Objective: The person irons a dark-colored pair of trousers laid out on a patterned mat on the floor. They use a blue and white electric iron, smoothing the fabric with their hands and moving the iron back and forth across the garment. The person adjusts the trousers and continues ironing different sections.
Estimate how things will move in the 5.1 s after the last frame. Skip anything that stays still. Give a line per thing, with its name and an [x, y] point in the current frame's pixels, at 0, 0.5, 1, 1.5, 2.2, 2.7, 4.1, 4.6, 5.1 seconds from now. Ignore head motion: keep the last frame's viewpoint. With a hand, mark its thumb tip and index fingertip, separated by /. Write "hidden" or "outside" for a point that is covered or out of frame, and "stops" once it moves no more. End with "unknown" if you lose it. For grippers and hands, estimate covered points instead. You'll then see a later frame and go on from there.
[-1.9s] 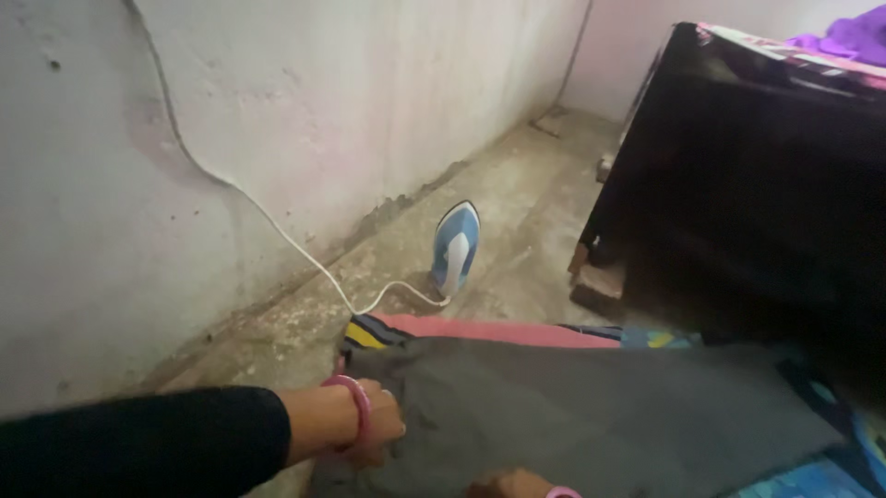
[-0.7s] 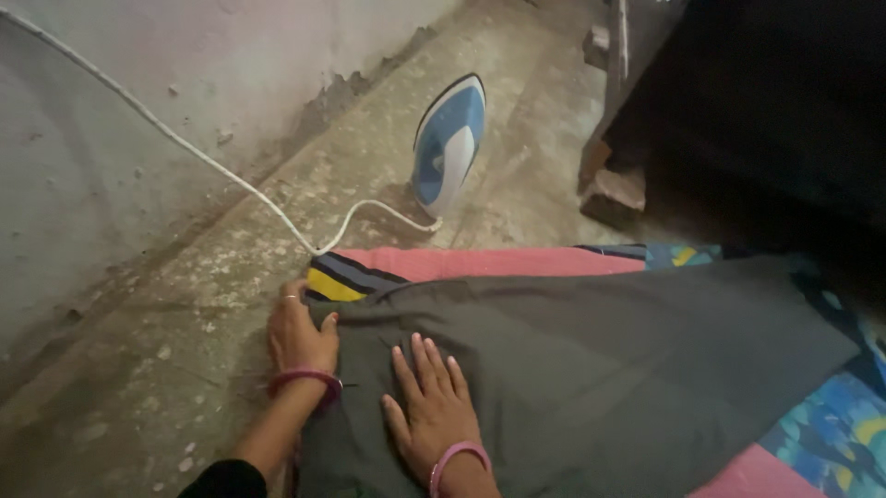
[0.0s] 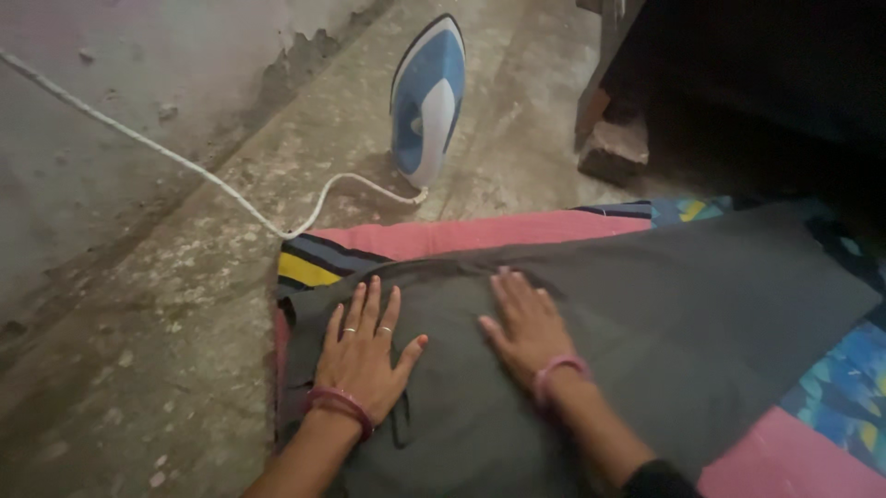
blue and white electric iron: [426, 105] [426, 105] [426, 105] [426, 105] [426, 105] [426, 105] [453, 303] [349, 333] [350, 357]
left hand: [420, 339]/[390, 287] [435, 343]/[412, 293] [446, 386]/[414, 317] [424, 381]/[398, 320] [398, 369]/[368, 307] [369, 334]/[330, 285] unknown
right hand: [486, 324]/[499, 277] [524, 352]/[544, 305] [601, 387]/[631, 342] [438, 387]/[458, 329] [591, 334]/[622, 302] [427, 177]/[452, 171] [423, 247]/[429, 219] [353, 311]/[361, 269] [347, 317]/[361, 275]

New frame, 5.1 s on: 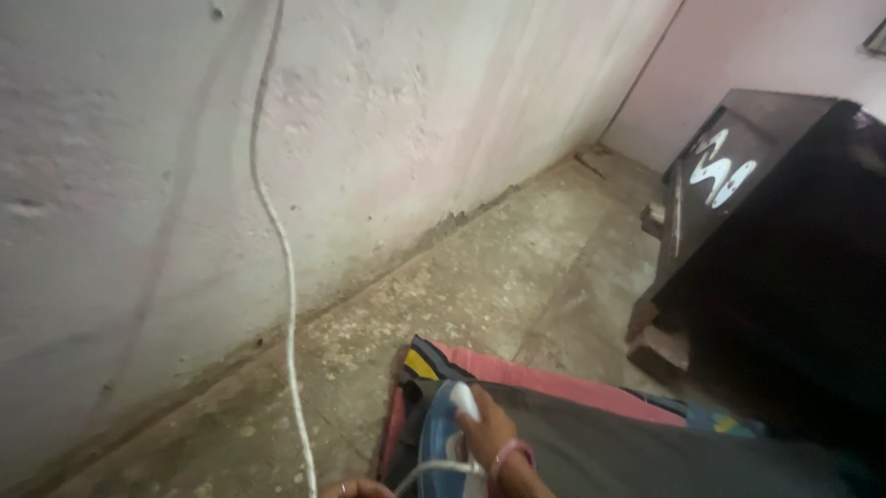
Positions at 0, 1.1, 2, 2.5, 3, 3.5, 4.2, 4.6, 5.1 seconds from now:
blue and white electric iron: [451, 448] [525, 458] [544, 470] outside outside outside outside outside outside
right hand: [461, 416]/[473, 389] [532, 426]/[533, 396] [547, 423]/[549, 399] outside outside outside outside [725, 491]/outside [598, 467]/[590, 473]

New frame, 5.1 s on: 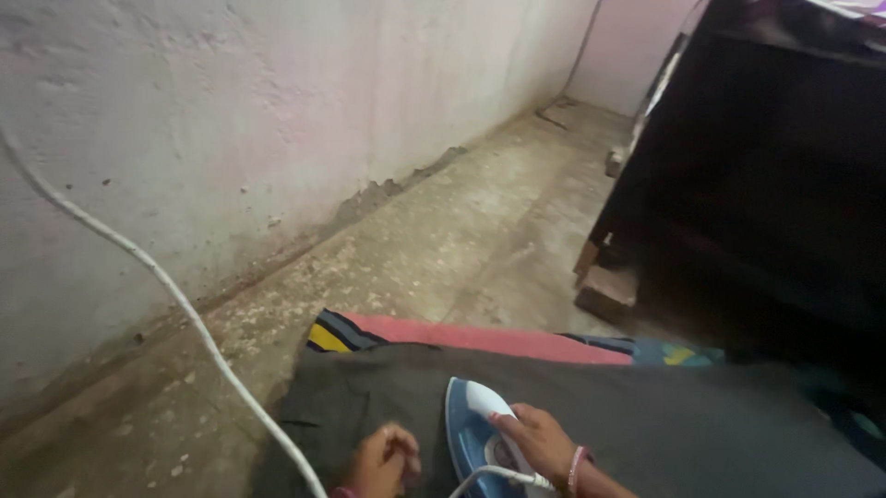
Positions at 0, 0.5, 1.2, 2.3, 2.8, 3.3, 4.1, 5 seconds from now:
blue and white electric iron: [491, 447] [491, 433] [512, 420] [563, 450] [580, 446] [589, 446] [618, 436] [685, 480]
left hand: [405, 452]/[413, 443] [407, 399]/[395, 359] [402, 399]/[391, 359] [406, 398]/[394, 364] [477, 426]/[461, 381] [473, 421]/[457, 376] [474, 419]/[458, 374] [465, 422]/[452, 377]
right hand: [498, 413]/[498, 422] [493, 399]/[499, 410] [506, 369]/[509, 387] [571, 420]/[572, 428] [580, 405]/[576, 417] [584, 395]/[582, 411] [611, 381]/[608, 400] [689, 433]/[684, 452]

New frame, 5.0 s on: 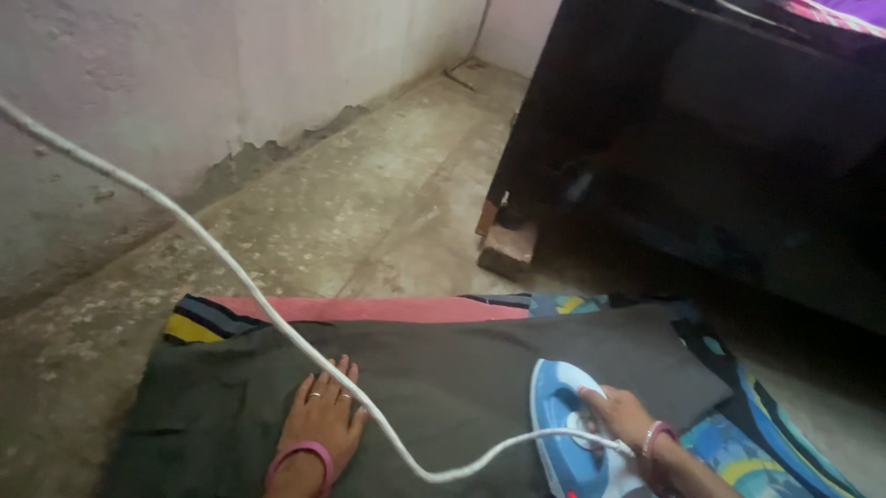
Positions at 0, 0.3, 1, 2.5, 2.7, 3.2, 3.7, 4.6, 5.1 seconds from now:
blue and white electric iron: [579, 436] [506, 460] [431, 406] [499, 412] [528, 424] [542, 389] [563, 442] [547, 393] [559, 416]
left hand: [364, 411]/[349, 366] [352, 415]/[342, 375] [329, 425]/[325, 384] [333, 419]/[329, 381] [333, 417]/[326, 384] [329, 417]/[326, 379] [342, 413]/[336, 377] [422, 418]/[404, 373] [425, 412]/[407, 367]
right hand: [582, 391]/[579, 409] [520, 439]/[511, 441] [428, 368]/[434, 380] [499, 374]/[498, 390] [536, 403]/[531, 415] [537, 338]/[531, 358] [565, 396]/[559, 412] [547, 350]/[543, 368] [571, 397]/[566, 410]

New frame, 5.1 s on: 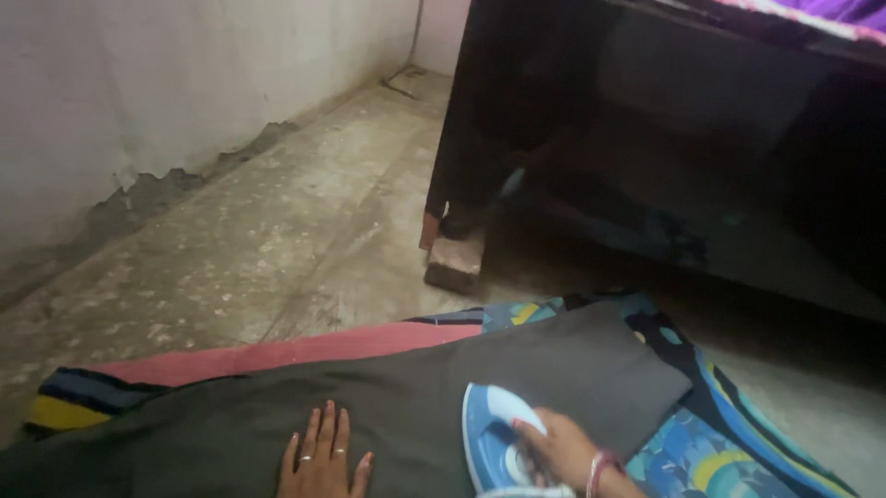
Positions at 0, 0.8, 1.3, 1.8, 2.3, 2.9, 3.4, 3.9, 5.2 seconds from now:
blue and white electric iron: [508, 445] [536, 461] [550, 444] [559, 441] [580, 464] [564, 406] [587, 451] [604, 398] [635, 395]
left hand: [363, 462]/[340, 411] [361, 466]/[337, 416] [358, 463]/[332, 418] [359, 466]/[335, 416] [362, 465]/[337, 415] [357, 470]/[337, 417] [388, 439]/[368, 391] [471, 430]/[449, 378] [465, 434]/[444, 385]
right hand: [517, 422]/[515, 436] [529, 398]/[526, 416] [544, 382]/[542, 402] [556, 380]/[554, 401] [577, 399]/[571, 419] [565, 349]/[561, 369] [587, 393]/[583, 415] [605, 341]/[600, 364] [644, 343]/[639, 367]

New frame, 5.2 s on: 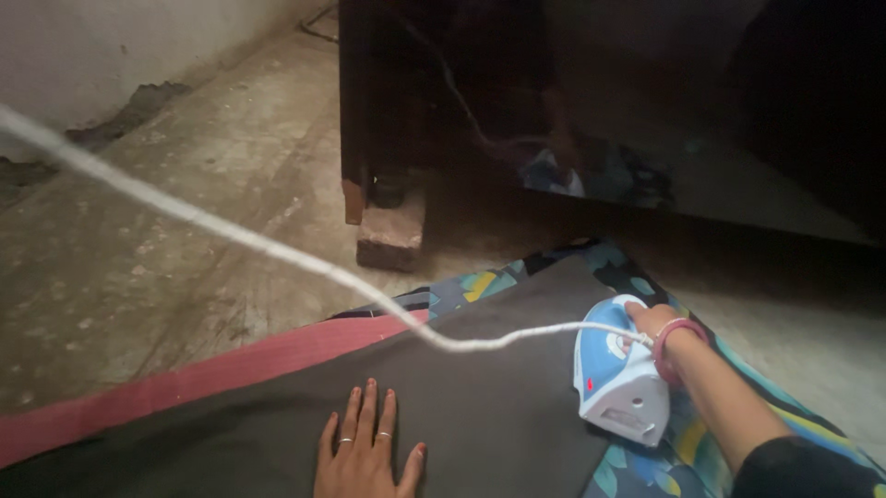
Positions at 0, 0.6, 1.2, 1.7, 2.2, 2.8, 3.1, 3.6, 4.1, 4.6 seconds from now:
blue and white electric iron: [620, 368] [645, 409] [620, 394] [567, 415] [567, 353] [529, 398] [549, 350] [567, 344] [525, 401] [551, 347]
left hand: [414, 451]/[386, 391] [411, 454]/[384, 393] [412, 444]/[387, 383] [365, 453]/[342, 398] [356, 453]/[330, 401] [363, 444]/[339, 400] [404, 426]/[374, 368] stops
right hand: [628, 305]/[623, 333] [654, 340]/[653, 363] [630, 329]/[623, 343] [567, 351]/[565, 350] [572, 291]/[567, 306] [520, 329]/[523, 330] [553, 285]/[559, 297] [568, 281]/[565, 290] [524, 361]/[514, 354] [540, 287]/[535, 290]

